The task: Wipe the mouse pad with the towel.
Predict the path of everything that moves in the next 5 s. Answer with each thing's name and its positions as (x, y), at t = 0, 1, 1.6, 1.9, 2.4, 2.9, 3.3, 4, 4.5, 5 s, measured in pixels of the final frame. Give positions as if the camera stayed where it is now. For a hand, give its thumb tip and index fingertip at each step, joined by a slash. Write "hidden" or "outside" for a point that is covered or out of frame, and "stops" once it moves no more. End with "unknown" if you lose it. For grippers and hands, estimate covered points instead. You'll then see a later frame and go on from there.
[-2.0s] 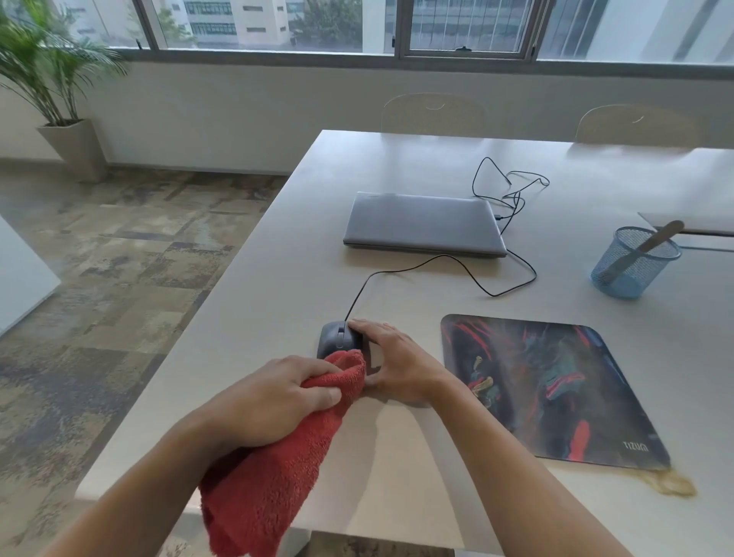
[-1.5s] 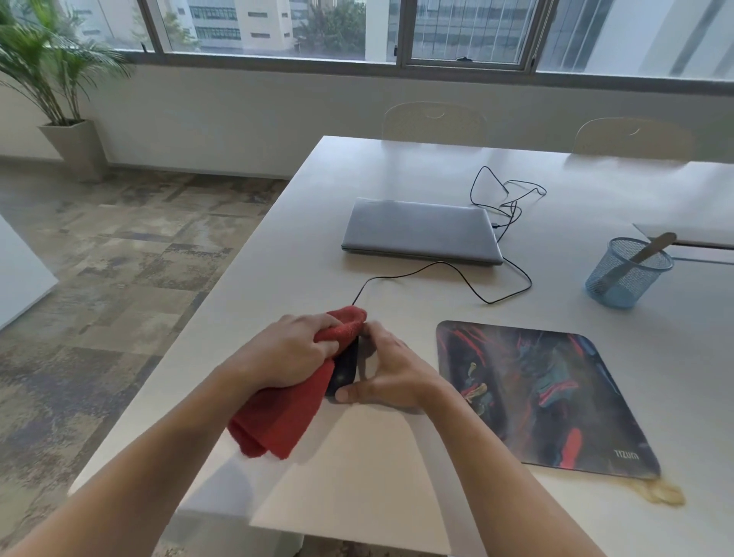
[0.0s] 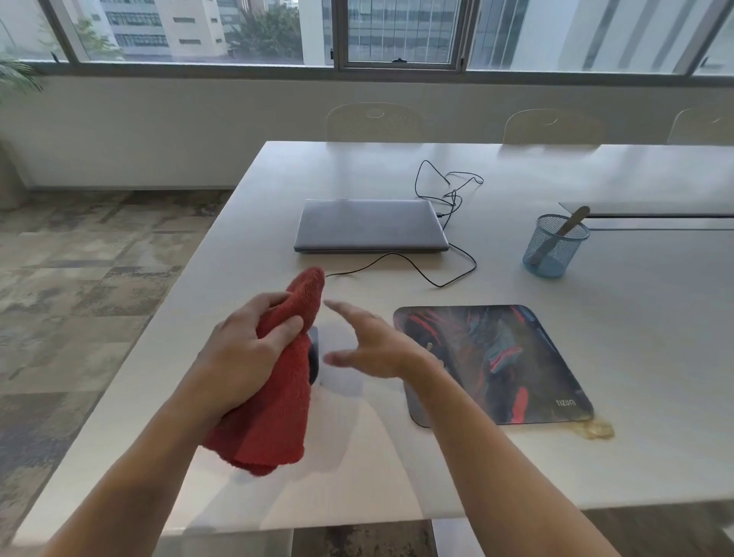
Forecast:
red towel: (279, 385) (466, 372) (477, 316) (443, 324) (464, 322) (435, 351) (511, 329) (504, 342) (432, 353) (485, 334)
left hand: (299, 313)/(301, 293) (408, 369)/(420, 322) (411, 362)/(409, 329) (404, 360)/(402, 324) (406, 359)/(401, 324) (403, 365)/(403, 322) (406, 357)/(400, 324) (406, 357)/(401, 323) (408, 376)/(408, 322) (406, 357)/(400, 323)
right hand: (322, 358)/(327, 303) (423, 341)/(445, 311) (456, 298)/(465, 261) (433, 312)/(460, 276) (450, 311)/(464, 277) (410, 334)/(428, 295) (504, 311)/(526, 284) (506, 320)/(508, 314) (414, 333)/(422, 301) (475, 315)/(490, 301)

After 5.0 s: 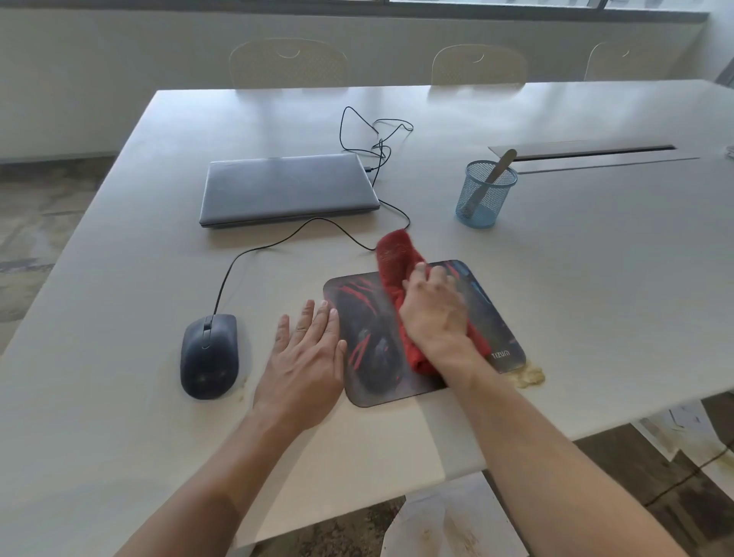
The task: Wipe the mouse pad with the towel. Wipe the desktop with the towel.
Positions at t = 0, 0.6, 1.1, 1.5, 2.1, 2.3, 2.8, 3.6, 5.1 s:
red towel: (415, 304) (374, 336) (491, 290) (556, 279) (565, 292) (623, 292) stops
dark patterned mouse pad: (415, 332) (415, 332) (415, 332) (415, 332) (415, 332) (415, 332) (425, 325) (400, 284) (404, 292)
left hand: (338, 336)/(329, 298) (339, 335)/(331, 298) (338, 336)/(330, 299) (340, 337)/(332, 300) (337, 339)/(333, 309) (336, 331)/(323, 308) (344, 311)/(321, 295) (321, 276)/(322, 271) (323, 278)/(318, 273)
right hand: (409, 278)/(424, 261) (367, 304)/(364, 270) (492, 253)/(498, 228) (550, 244)/(561, 230) (548, 251)/(566, 238) (504, 260)/(508, 253) (471, 290)/(479, 286) (459, 244)/(464, 244) (456, 252)/(462, 254)

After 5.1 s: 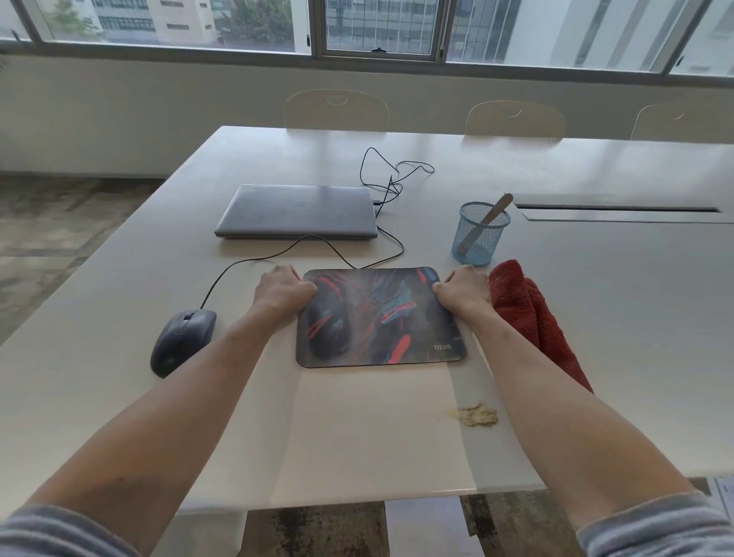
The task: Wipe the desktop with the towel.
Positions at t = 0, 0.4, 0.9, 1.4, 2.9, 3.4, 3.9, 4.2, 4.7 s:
red towel: (537, 320) (523, 333) (496, 334) (195, 334) (18, 536) outside (335, 544) (478, 423) (458, 438)
black wired mouse: (181, 340) (181, 340) (188, 347) (163, 334) hidden (157, 339) stops
left hand: (303, 291)/(301, 287) (290, 286)/(288, 286) (223, 324)/(197, 293) (187, 317)/(163, 291) (182, 331)/(185, 322) (288, 354)/(291, 321) (314, 348)/(317, 322) stops
right hand: (438, 285)/(447, 288) (492, 294)/(520, 281) (507, 319)/(526, 288) (288, 310)/(279, 272) (214, 413)/(223, 388) (379, 445)/(395, 412) (407, 445)/(425, 403) (519, 378)/(518, 334) (500, 417)/(454, 378)

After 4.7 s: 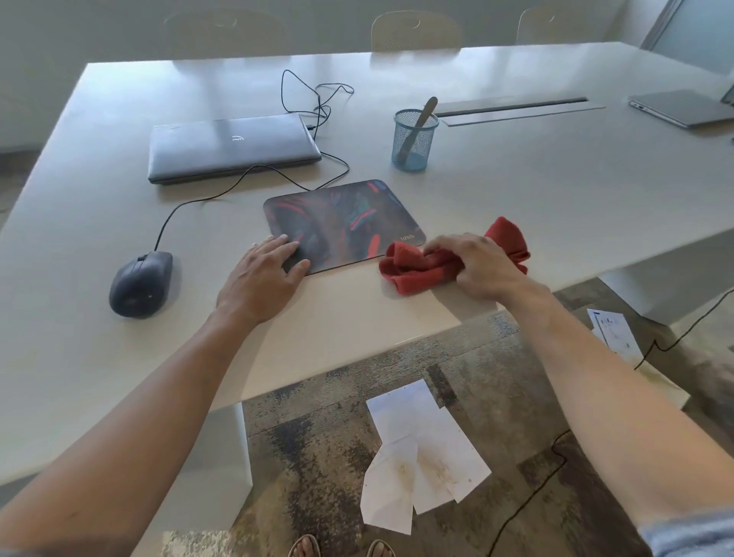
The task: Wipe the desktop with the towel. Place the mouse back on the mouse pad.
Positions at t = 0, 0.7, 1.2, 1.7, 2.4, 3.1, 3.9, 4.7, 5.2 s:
red towel: (453, 260) (501, 289) (496, 327) (526, 323) (520, 324) (538, 287) (459, 208) (450, 206) (467, 204)
black wired mouse: (141, 285) (141, 285) (141, 285) (141, 285) (141, 285) (141, 285) (141, 285) (141, 285) (165, 270)
left hand: (303, 260)/(293, 239) (304, 261)/(296, 243) (304, 261)/(295, 241) (304, 260)/(297, 245) (303, 260)/(297, 247) (301, 262)/(291, 241) (304, 262)/(291, 238) (205, 255)/(173, 239) (179, 271)/(122, 250)
right hand: (464, 271)/(425, 253) (514, 289)/(470, 281) (497, 324)/(453, 328) (535, 325)/(498, 297) (526, 316)/(529, 287) (533, 260)/(560, 236) (447, 164)/(444, 169) (443, 178)/(447, 168) (384, 230)/(389, 210)

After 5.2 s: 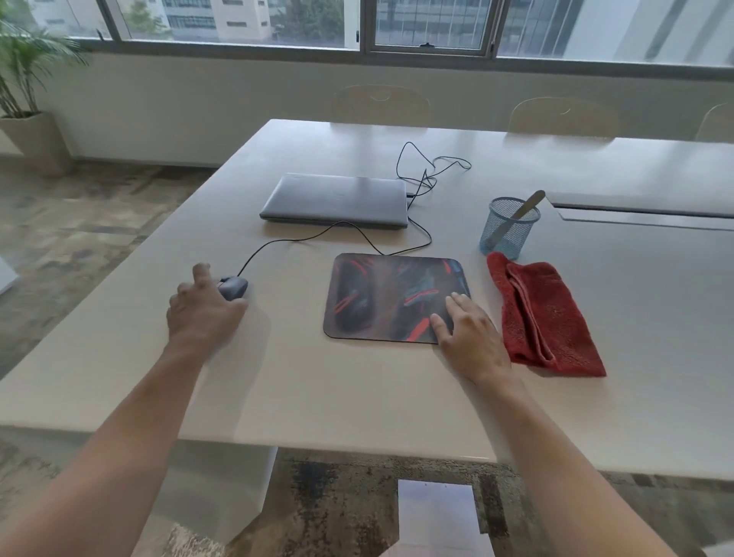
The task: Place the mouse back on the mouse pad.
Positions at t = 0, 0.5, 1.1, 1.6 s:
black wired mouse: (224, 296) (334, 274) (409, 288) (405, 291)
left hand: (237, 299)/(205, 270) (355, 279)/(319, 252) (431, 294)/(393, 273) (424, 288)/(381, 273)

